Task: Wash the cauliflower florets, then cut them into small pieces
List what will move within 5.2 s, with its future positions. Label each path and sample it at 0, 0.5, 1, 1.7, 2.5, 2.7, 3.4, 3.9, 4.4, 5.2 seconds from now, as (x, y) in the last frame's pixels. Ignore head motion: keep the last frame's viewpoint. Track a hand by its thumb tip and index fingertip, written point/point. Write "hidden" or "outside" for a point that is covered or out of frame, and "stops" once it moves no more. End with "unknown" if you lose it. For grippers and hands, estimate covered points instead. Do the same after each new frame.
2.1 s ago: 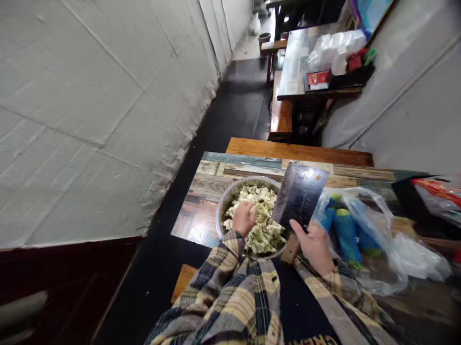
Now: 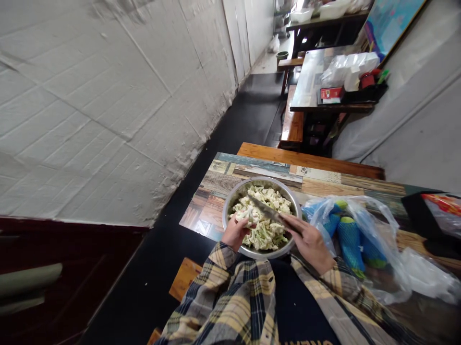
cleaver with wooden handle: (272, 214) (259, 234) (262, 234) (294, 208) (274, 221) (268, 225) (268, 227) (267, 227) (270, 223) (264, 227)
cauliflower floret: (244, 219) hidden hidden (255, 223) (251, 219) (248, 220) (246, 220) (246, 221) (251, 219) (245, 219)
right hand: (292, 231)/(280, 221) (289, 241)/(268, 230) (292, 242)/(273, 229) (295, 228)/(294, 236) (290, 246)/(283, 244) (289, 249)/(280, 236) (288, 253)/(280, 239) (286, 251)/(276, 240) (285, 243)/(277, 239) (284, 248)/(276, 237)

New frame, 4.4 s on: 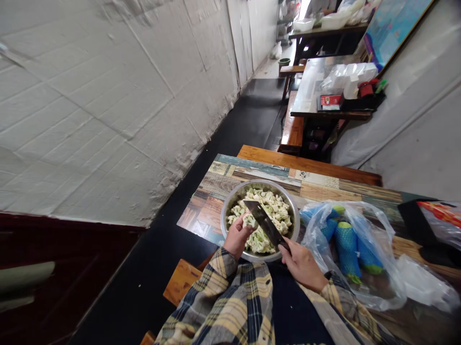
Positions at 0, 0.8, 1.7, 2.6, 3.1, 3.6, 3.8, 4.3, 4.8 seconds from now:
cleaver with wooden handle: (267, 225) (262, 229) (264, 225) (262, 224) (263, 227) (278, 216) (271, 220) (262, 228) (261, 231)
cauliflower floret: (249, 221) (243, 221) (246, 222) (243, 224) (244, 226) (243, 225) (242, 228) (242, 230) (243, 232)
left hand: (253, 226)/(253, 215) (249, 224)/(245, 210) (252, 225)/(248, 214) (248, 225)/(246, 216) (248, 228)/(245, 218) (244, 226)/(243, 220) (242, 222)/(244, 218) (247, 224)/(249, 221) (246, 226)/(247, 230)
right hand: (282, 246)/(274, 242) (281, 251)/(274, 240) (276, 244)/(275, 250) (274, 240)/(274, 247) (274, 242)/(275, 249) (284, 235)/(283, 242) (281, 238)/(280, 247) (278, 247)/(273, 241) (278, 249)/(273, 242)

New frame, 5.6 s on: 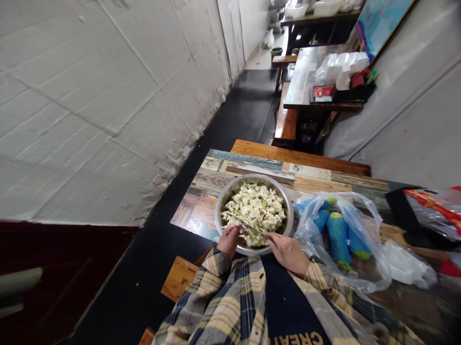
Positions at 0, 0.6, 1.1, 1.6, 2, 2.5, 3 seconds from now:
cleaver with wooden handle: (254, 229) (251, 237) (246, 232) (265, 206) (269, 215) (270, 216) (273, 216)
left hand: (243, 224)/(246, 227) (244, 232)/(243, 227) (240, 227)/(241, 225) (225, 206)/(224, 201) (236, 222)/(235, 217) (232, 210)/(231, 209) (232, 219)/(228, 220)
right hand: (270, 242)/(262, 234) (268, 245)/(260, 240) (263, 244)/(256, 238) (267, 222)/(269, 227) (273, 232)/(275, 239) (276, 233)/(277, 239) (280, 233)/(279, 239)

